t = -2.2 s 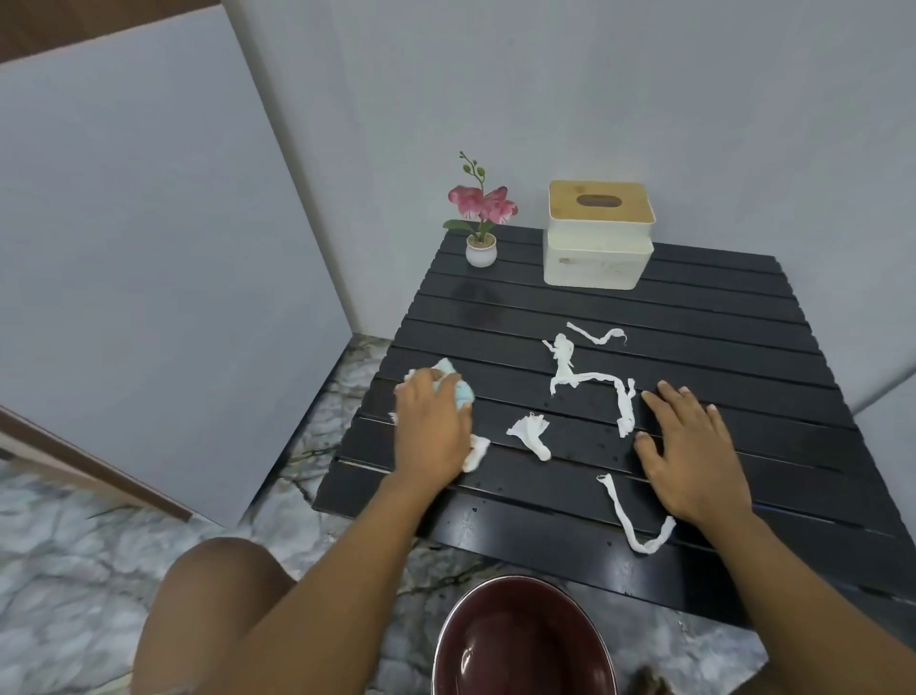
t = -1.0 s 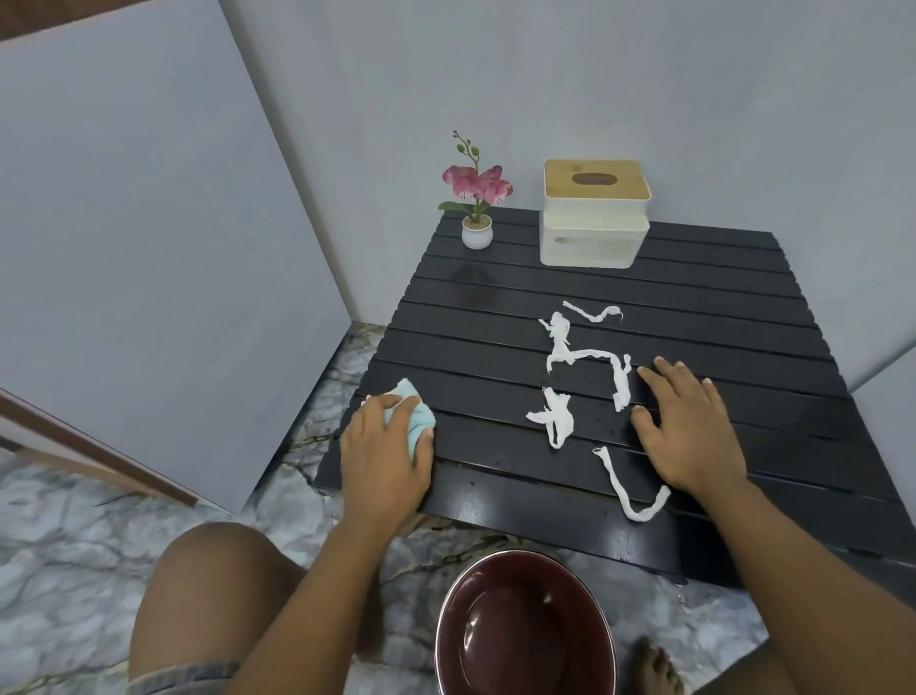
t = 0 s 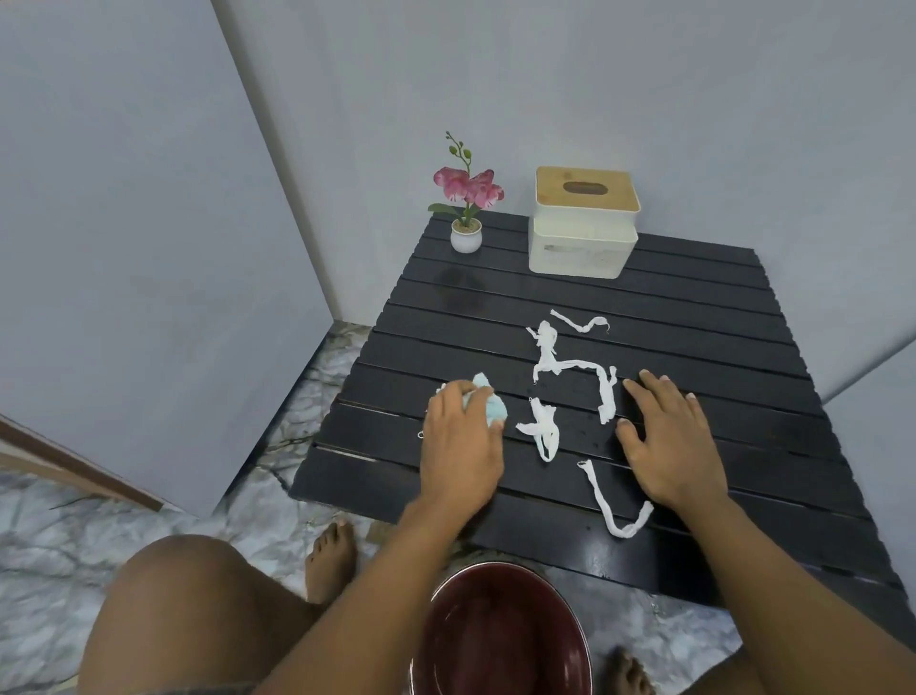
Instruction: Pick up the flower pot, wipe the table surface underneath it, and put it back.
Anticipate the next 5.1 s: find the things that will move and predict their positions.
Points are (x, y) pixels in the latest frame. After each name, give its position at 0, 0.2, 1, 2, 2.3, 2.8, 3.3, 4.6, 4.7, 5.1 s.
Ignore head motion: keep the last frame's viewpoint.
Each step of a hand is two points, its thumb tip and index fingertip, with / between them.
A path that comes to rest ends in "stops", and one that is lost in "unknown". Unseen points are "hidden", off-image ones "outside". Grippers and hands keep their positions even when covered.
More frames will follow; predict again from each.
light blue cloth: (485, 401) (474, 327) (486, 301) (587, 316) (575, 393) (639, 402) (668, 450) (619, 450) (680, 450) (604, 485)
long branched white tissue strip: (571, 364) (571, 364) (571, 364) (571, 364) (571, 438) (547, 448) stops
thin wavy white tissue strip: (581, 327) (581, 327) (581, 327) (579, 353) hidden hidden hidden hidden hidden hidden
V-shaped white tissue strip: (607, 514) (607, 514) (607, 514) (607, 514) (607, 514) (607, 514) (607, 514) (607, 514) (607, 514) (564, 527)
left hand: (495, 420)/(485, 390) (478, 339)/(475, 313) (452, 305)/(454, 289) (492, 344)/(484, 331) (492, 347)/(486, 332) (500, 410)/(496, 379) (498, 414)/(494, 381) (493, 414)/(495, 383) (485, 420)/(488, 388) (480, 434)/(482, 398)
right hand: (622, 423)/(629, 383) (625, 417)/(629, 381) (496, 306)/(487, 286) (590, 324)/(587, 309) (582, 395)/(577, 376) (639, 412)/(639, 393) (656, 465)/(680, 431) (614, 463)/(621, 439) (671, 462)/(684, 434) (592, 503)/(604, 471)

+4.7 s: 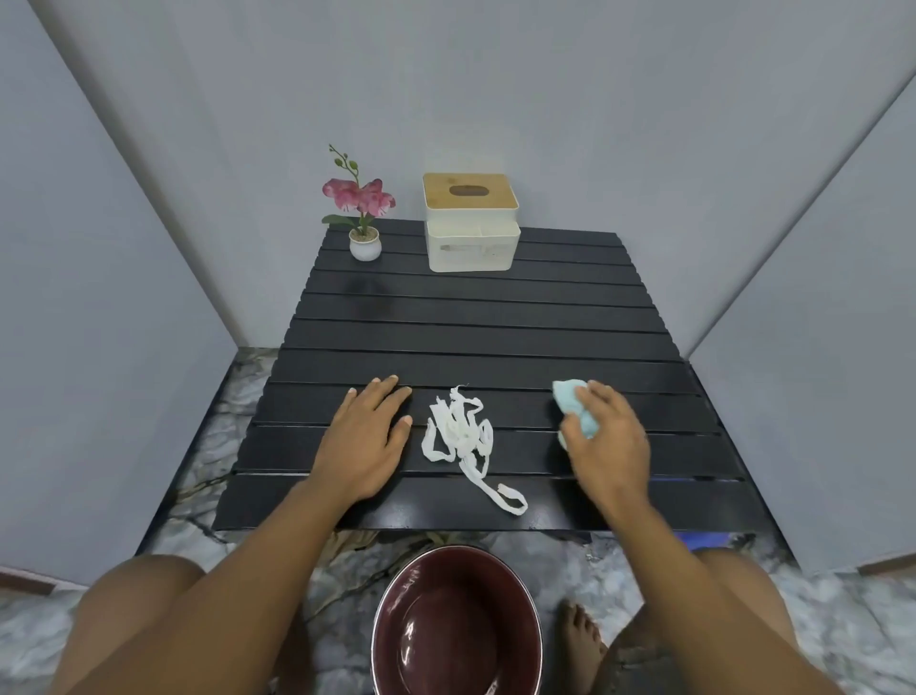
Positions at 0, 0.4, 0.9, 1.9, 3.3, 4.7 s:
light blue cloth: (575, 407) (518, 450) (536, 370) (492, 427) (590, 458) (665, 462)
V-shaped white tissue strip: (494, 493) (491, 495) (475, 501) hidden hidden hidden
left hand: (406, 413)/(405, 384) (402, 426)/(401, 394) (374, 428)/(371, 398) (373, 426)/(372, 394) (561, 455)/(562, 390) (622, 431)/(610, 384)
right hand: (570, 418)/(577, 394) (511, 468)/(517, 438) (534, 365)/(545, 347) (499, 436)/(480, 411) (612, 455)/(625, 434) (698, 410)/(700, 387)

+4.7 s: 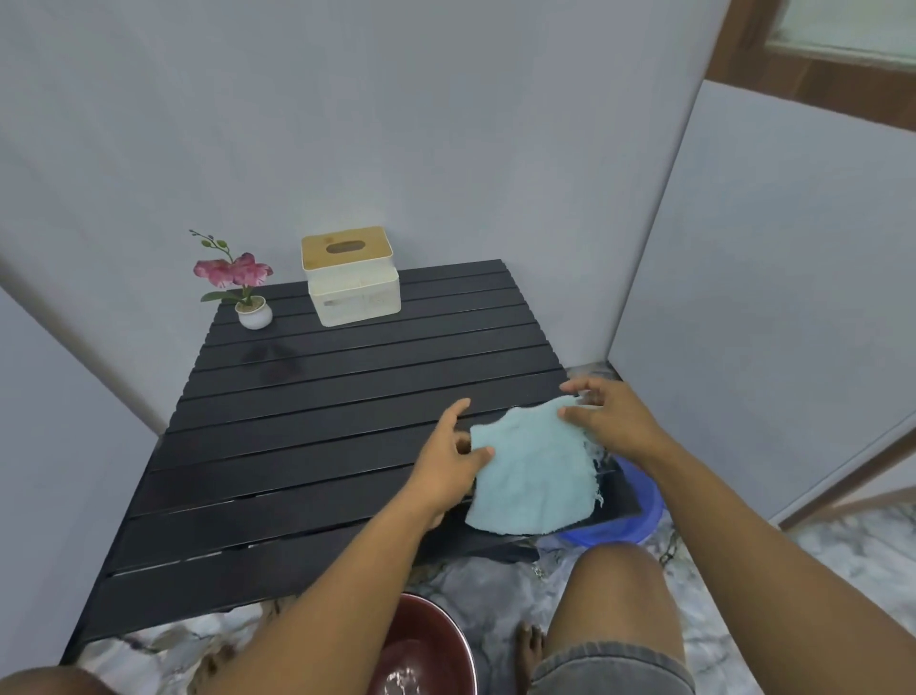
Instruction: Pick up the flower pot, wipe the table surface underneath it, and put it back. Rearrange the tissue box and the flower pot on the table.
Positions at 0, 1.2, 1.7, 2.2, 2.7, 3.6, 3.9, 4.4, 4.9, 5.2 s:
white tissue box with wooden lid: (351, 277) (351, 277) (351, 277) (350, 273) (378, 268) (467, 261) stops
pink orchid in white pot: (245, 292) (245, 292) (245, 292) (245, 292) (245, 292) (245, 292) (245, 292) (245, 292) (249, 291) (307, 271)
left hand: (490, 447)/(477, 405) (511, 474)/(492, 417) (437, 407)/(421, 362) (327, 315)/(300, 266) (356, 299)/(335, 259) (451, 285)/(435, 246) (419, 311)/(399, 268) (264, 350)/(252, 329) (262, 351)/(246, 328) (305, 339)/(289, 314)
right hand: (557, 413)/(557, 392) (570, 458)/(566, 405) (509, 401)/(510, 363) (355, 307)/(364, 245) (385, 296)/(404, 245) (479, 287)/(501, 238) (459, 278)/(476, 229) (263, 318)/(283, 293) (243, 313)/(260, 298) (303, 295)/(316, 277)

